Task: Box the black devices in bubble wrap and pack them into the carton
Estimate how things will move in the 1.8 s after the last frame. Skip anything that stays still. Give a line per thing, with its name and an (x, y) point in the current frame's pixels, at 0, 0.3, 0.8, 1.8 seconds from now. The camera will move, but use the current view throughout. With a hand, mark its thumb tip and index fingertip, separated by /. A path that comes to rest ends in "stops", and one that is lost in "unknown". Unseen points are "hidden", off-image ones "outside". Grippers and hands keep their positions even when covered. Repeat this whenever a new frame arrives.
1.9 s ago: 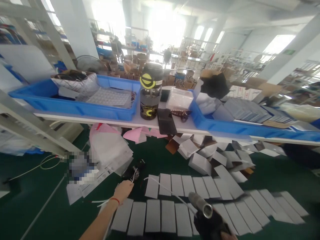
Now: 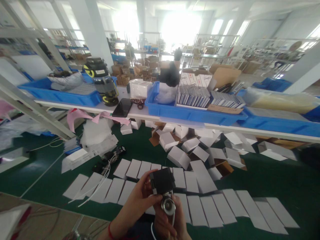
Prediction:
black valve device with white cable: (162, 183) (164, 186) (157, 197) (137, 188)
left hand: (161, 196)/(157, 172) (162, 201)/(157, 173) (159, 218)/(154, 174) (140, 188)/(137, 175)
right hand: (170, 193)/(159, 209) (169, 194)/(167, 221) (164, 211)/(152, 214) (152, 199)/(150, 211)

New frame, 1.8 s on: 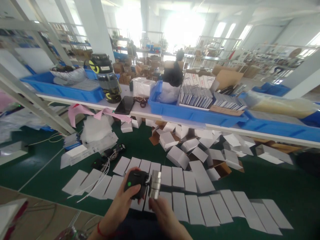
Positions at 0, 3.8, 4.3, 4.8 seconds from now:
black valve device with white cable: (138, 183) (150, 173) (155, 176) (159, 177)
bunch of bubble wrap bags: (99, 135) (114, 147) (117, 147) (117, 146)
left hand: (142, 184)/(139, 171) (124, 160)/(124, 162) (120, 159)/(120, 158) (121, 155)/(121, 159)
right hand: (153, 195)/(151, 206) (154, 180)/(156, 181) (160, 183)/(160, 181) (165, 184)/(164, 183)

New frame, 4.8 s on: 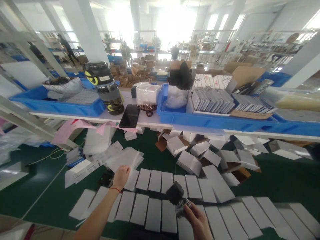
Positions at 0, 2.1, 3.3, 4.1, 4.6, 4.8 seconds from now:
black valve device with white cable: (175, 194) (154, 176) (161, 179) (174, 174) (204, 185) (211, 196)
bubble wrap bag: (125, 161) (166, 186) (163, 180) (174, 173) (202, 186) (209, 196)
left hand: (129, 169)/(130, 173) (156, 192)/(160, 191) (158, 185)/(161, 172) (174, 166)/(172, 165) (179, 146)/(176, 141) unknown
right hand: (185, 204)/(183, 200) (161, 179)/(163, 176) (165, 179)/(165, 185) (176, 175)/(171, 169) (202, 189)/(200, 183) (210, 200)/(205, 191)

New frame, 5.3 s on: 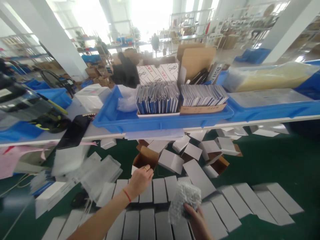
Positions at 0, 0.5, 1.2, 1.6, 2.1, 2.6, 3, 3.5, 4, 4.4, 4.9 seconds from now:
black valve device with white cable: (188, 199) (164, 200) (128, 203) (135, 199) (139, 194) hidden hidden hidden hidden hidden hidden
bubble wrap bag: (185, 201) (162, 201) (128, 203) (135, 198) (139, 193) hidden hidden hidden hidden hidden hidden
small white cardboard box: (145, 162) (136, 202) (138, 195) (141, 195) (143, 192) (141, 197) (138, 202) (141, 197) (140, 198) (140, 198) (137, 198)
left hand: (152, 173)/(151, 176) (129, 199)/(123, 208) (123, 211)/(127, 209) (134, 210)/(143, 199) (139, 211)/(146, 204) (129, 211)/(134, 203) (124, 212)/(130, 214) (136, 207)/(140, 187) (137, 209)/(139, 189) (131, 205)/(138, 188) (129, 203)/(135, 188)

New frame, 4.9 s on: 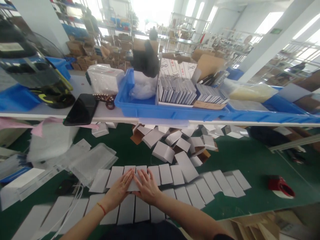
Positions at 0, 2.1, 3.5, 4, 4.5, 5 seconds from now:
black valve device with white cable: hidden hidden hidden (66, 190) (75, 206) (129, 192)
small white cardboard box: (134, 182) (231, 155) hidden hidden hidden (217, 177)
left hand: (126, 187)/(135, 172) (135, 204)/(136, 191) unknown
right hand: (132, 195)/(133, 175) (214, 155)/(212, 156) unknown

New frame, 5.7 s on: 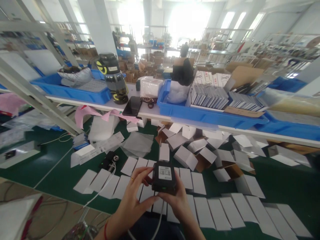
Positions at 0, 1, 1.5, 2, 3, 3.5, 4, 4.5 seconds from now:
black valve device with white cable: (165, 177) (160, 177) (150, 181) (139, 175) (137, 176) (141, 176) (143, 177) (145, 184)
left hand: (153, 194)/(153, 170) (150, 188)/(150, 169) (152, 184)/(147, 167) (143, 173)/(136, 164) (138, 171)/(136, 164) (144, 177)/(140, 166) (145, 179)/(141, 166) (145, 193)/(148, 173)
right hand: (157, 194)/(164, 173) (161, 190)/(158, 177) (157, 191)/(156, 171) (154, 194)/(154, 204) (150, 184)/(154, 196) (155, 180)/(154, 184) (156, 176)/(158, 179) (157, 182)/(153, 183)

